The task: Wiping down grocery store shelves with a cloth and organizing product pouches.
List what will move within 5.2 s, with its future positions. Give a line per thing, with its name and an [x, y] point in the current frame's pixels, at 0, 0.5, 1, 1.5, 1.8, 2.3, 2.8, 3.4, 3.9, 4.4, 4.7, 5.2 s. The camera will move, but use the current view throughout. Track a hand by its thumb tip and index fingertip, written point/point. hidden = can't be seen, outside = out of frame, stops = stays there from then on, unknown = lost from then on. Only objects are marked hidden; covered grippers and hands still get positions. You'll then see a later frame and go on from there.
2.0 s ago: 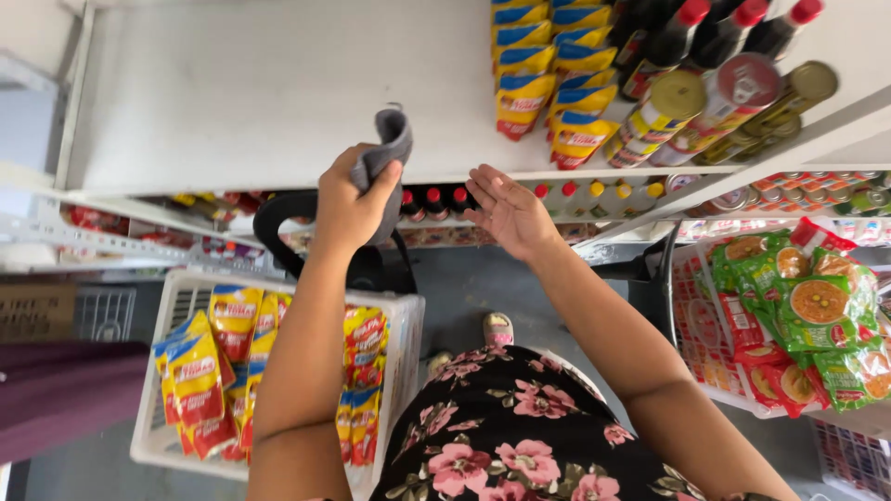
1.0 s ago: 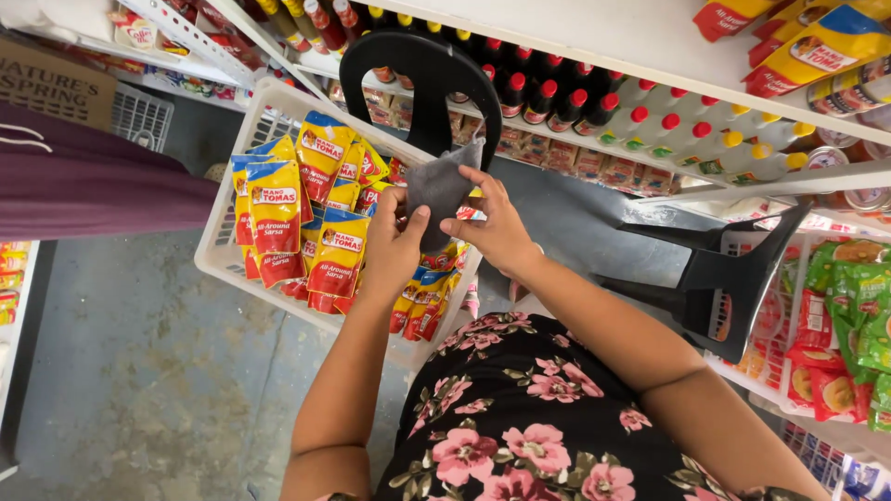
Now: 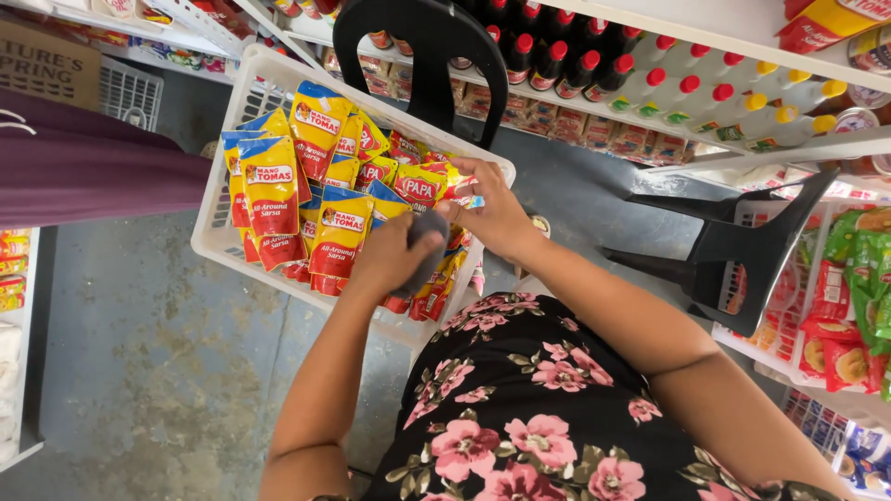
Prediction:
gray cleaning cloth: [422, 248] [420, 254] [417, 262] [395, 248] [389, 211] [559, 111] [581, 166] [565, 141] [703, 8] outside outside outside
yellow and red Mang Tomas pouch: hidden [375, 264] [385, 231] [415, 215] [438, 193] [536, 157] [626, 117] [695, 90] [736, 24] outside outside outside
left hand: [430, 227]/[415, 218] [445, 268]/[454, 248] [408, 255]/[418, 239] [382, 241]/[398, 214] [384, 183]/[360, 157] [524, 142]/[558, 78] [565, 179]/[603, 146] [559, 133]/[583, 114] outside outside outside outside
right hand: [439, 210]/[453, 163] [459, 193]/[470, 163] [466, 213]/[459, 174] [432, 238]/[420, 226] [449, 203]/[451, 198] [572, 127]/[516, 112] [683, 95]/[610, 74] [759, 84]/[724, 60] [724, 26]/[699, 36] outside outside outside

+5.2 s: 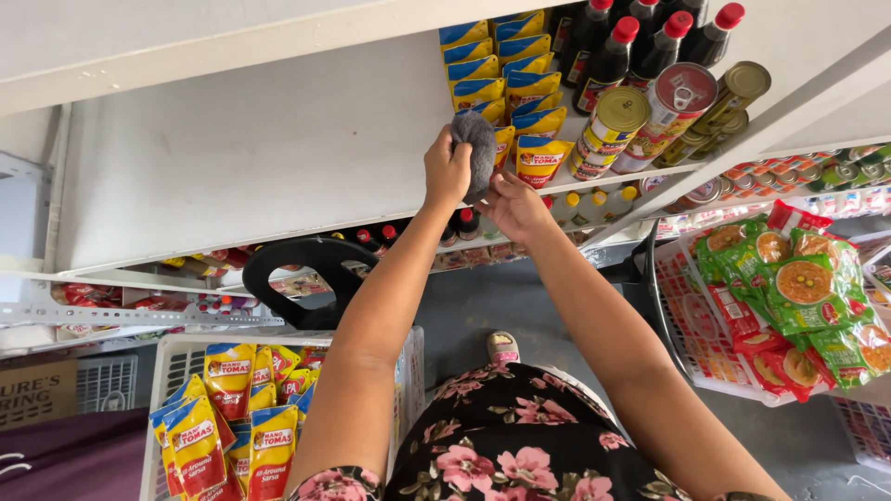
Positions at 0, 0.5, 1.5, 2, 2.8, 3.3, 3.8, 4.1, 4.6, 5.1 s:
gray cleaning cloth: [475, 153] [423, 172] [345, 429] [351, 425] [438, 385] [466, 330] [482, 270] [484, 211] [484, 194] [489, 183]
yellow and red Mang Tomas pouch: hidden hidden [346, 482] [386, 410] [469, 296] [499, 295] [498, 219] [504, 173] [493, 152] [492, 148]
left hand: [464, 142]/[467, 127] [413, 171]/[412, 146] [339, 429]/[337, 418] [340, 432]/[346, 414] [430, 396]/[438, 376] [454, 332]/[458, 318] [470, 258]/[482, 242] [471, 206]/[483, 188] [477, 187]/[486, 171] [482, 189]/[490, 171]
right hand: [497, 175]/[484, 166] [503, 189]/[493, 177] [404, 362]/[391, 352] [396, 395]/[376, 397] [482, 278]/[450, 284] [517, 259]/[480, 280] [523, 215]/[504, 207] [519, 173]/[514, 178] [534, 166]/[518, 156] [532, 166]/[514, 156]

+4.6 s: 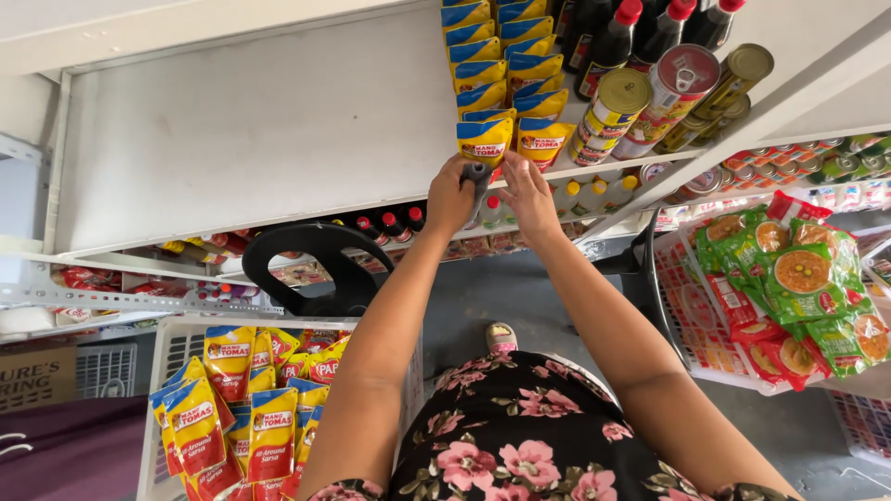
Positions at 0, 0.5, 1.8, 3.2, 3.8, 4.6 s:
gray cleaning cloth: [475, 186] [480, 175] [452, 181] [398, 69] [398, 75] [369, 95]
yellow and red Mang Tomas pouch: [482, 97] [482, 97] [482, 97] [480, 78] [476, 79] [468, 93]
left hand: [467, 180]/[477, 164] [473, 182]/[481, 163] [446, 180]/[455, 171] [457, 64]/[456, 72] [458, 71]/[459, 75] [437, 88]/[439, 79]
right hand: [525, 159]/[510, 149] [523, 159]/[506, 149] [507, 164]/[498, 163] [489, 100]/[486, 98] [485, 95]/[481, 95] [471, 105]/[472, 101]

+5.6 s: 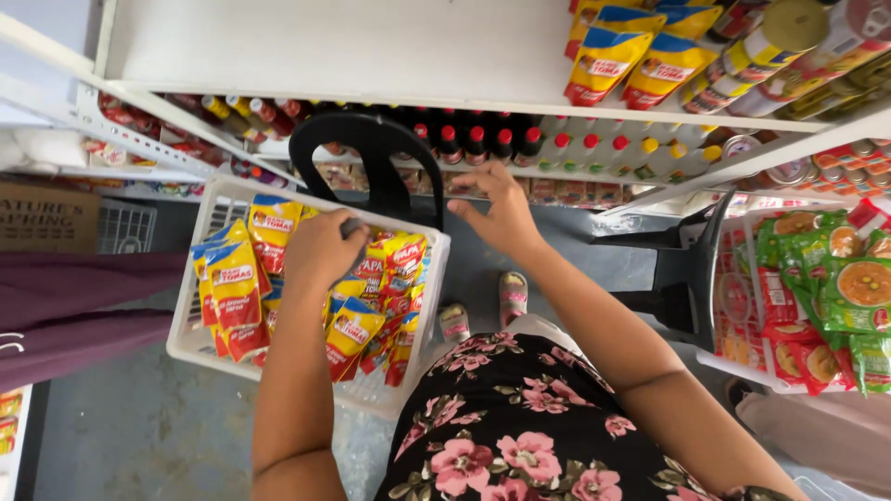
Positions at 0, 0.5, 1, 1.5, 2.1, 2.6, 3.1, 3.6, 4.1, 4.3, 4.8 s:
gray cleaning cloth: [351, 232] [302, 290] [331, 295] [367, 301] [447, 194] [402, 212] [490, 248] [430, 178] [418, 185] [421, 174] [466, 55]
yellow and red Mang Tomas pouch: [303, 293] [303, 293] [321, 314] [389, 274] [451, 236] [497, 213] [515, 207] [480, 211] [486, 203] [487, 187] [543, 38]
left hand: [366, 229]/[356, 223] [308, 282]/[300, 272] [319, 297]/[300, 287] [376, 260]/[367, 259] [443, 223]/[459, 180] [388, 210]/[387, 180] [490, 251]/[502, 232] [474, 176]/[441, 132] [444, 154]/[441, 165] [447, 140]/[443, 148] outside/[491, 13]
right hand: [450, 207]/[457, 182] [425, 267]/[434, 242] [430, 266]/[438, 246] [438, 264]/[412, 228] [516, 182]/[449, 177] [534, 143]/[477, 173] [555, 142]/[492, 156] [513, 143]/[479, 149] [512, 140]/[474, 157] [505, 149]/[485, 145] [513, 99]/[544, 52]

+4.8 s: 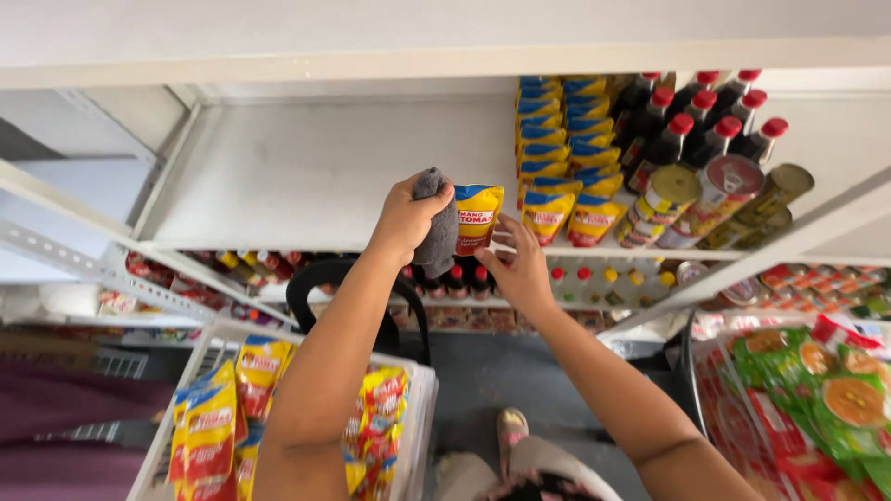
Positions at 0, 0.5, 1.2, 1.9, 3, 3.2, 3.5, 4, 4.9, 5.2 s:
gray cleaning cloth: [436, 223] [451, 88] [463, 49] [473, 43] [406, 152] [385, 195] [323, 299] [308, 468] [289, 481] [282, 486]
yellow and red Mang Tomas pouch: [475, 218] [484, 85] [483, 58] [489, 52] [476, 94] [476, 94] [476, 94] hidden hidden hidden
yellow and red Mang Tomas pouch: [209, 443] [209, 443] [209, 443] [209, 443] [209, 443] [209, 443] [209, 443] [209, 443] outside [165, 497]
left hand: [453, 187]/[452, 194] [460, 45]/[458, 52] [466, 14]/[462, 15] [475, 9]/[473, 10] [411, 101]/[399, 96] [401, 162]/[372, 162] [345, 257]/[323, 254] [327, 438]/[314, 419] [230, 488]/[201, 463] [276, 492]/[257, 468]
right hand: [478, 250]/[499, 216] [451, 228]/[462, 196] [461, 216]/[455, 184] [474, 216]/[466, 193] [471, 253]/[460, 231] [459, 261]/[449, 246] [418, 307]/[413, 289] [378, 425]/[357, 395] [384, 439]/[363, 408] [364, 445]/[354, 422]

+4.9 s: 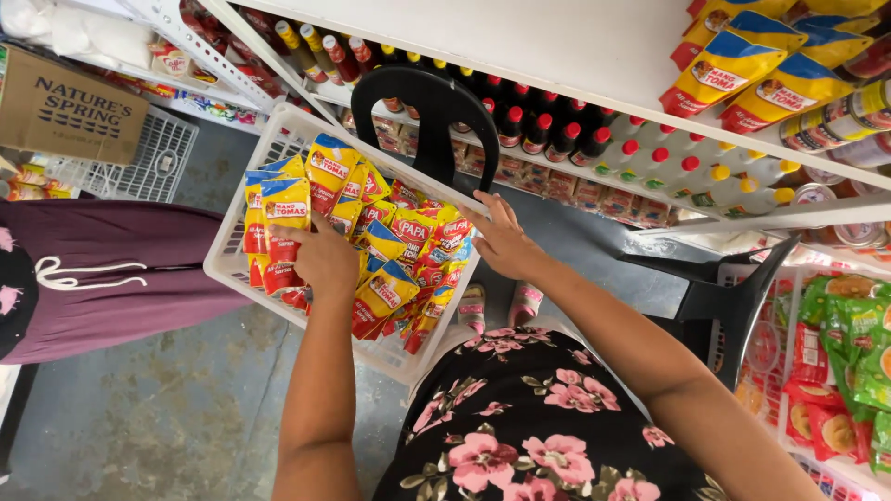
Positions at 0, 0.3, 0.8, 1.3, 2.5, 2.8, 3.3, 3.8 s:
gray cleaning cloth: [387, 249] [381, 251] [512, 278] [559, 214] [504, 217] [497, 243] [487, 242] [485, 247]
yellow and red Mang Tomas pouch: [285, 230] [343, 220] [523, 210] [551, 224] [548, 228] [541, 230] [537, 234] [531, 225]
left hand: [330, 239]/[304, 211] [377, 253]/[360, 229] [527, 283]/[525, 254] [537, 229]/[555, 177] [541, 213]/[518, 207] [529, 209]/[524, 204] [516, 205]/[505, 212] [504, 193]/[516, 194]
right hand: [475, 240]/[461, 208] [470, 238]/[465, 216] [550, 186]/[521, 180] [568, 189]/[541, 188] [572, 182]/[544, 188] [563, 181]/[533, 192] [555, 190]/[527, 202] [544, 207]/[527, 198]

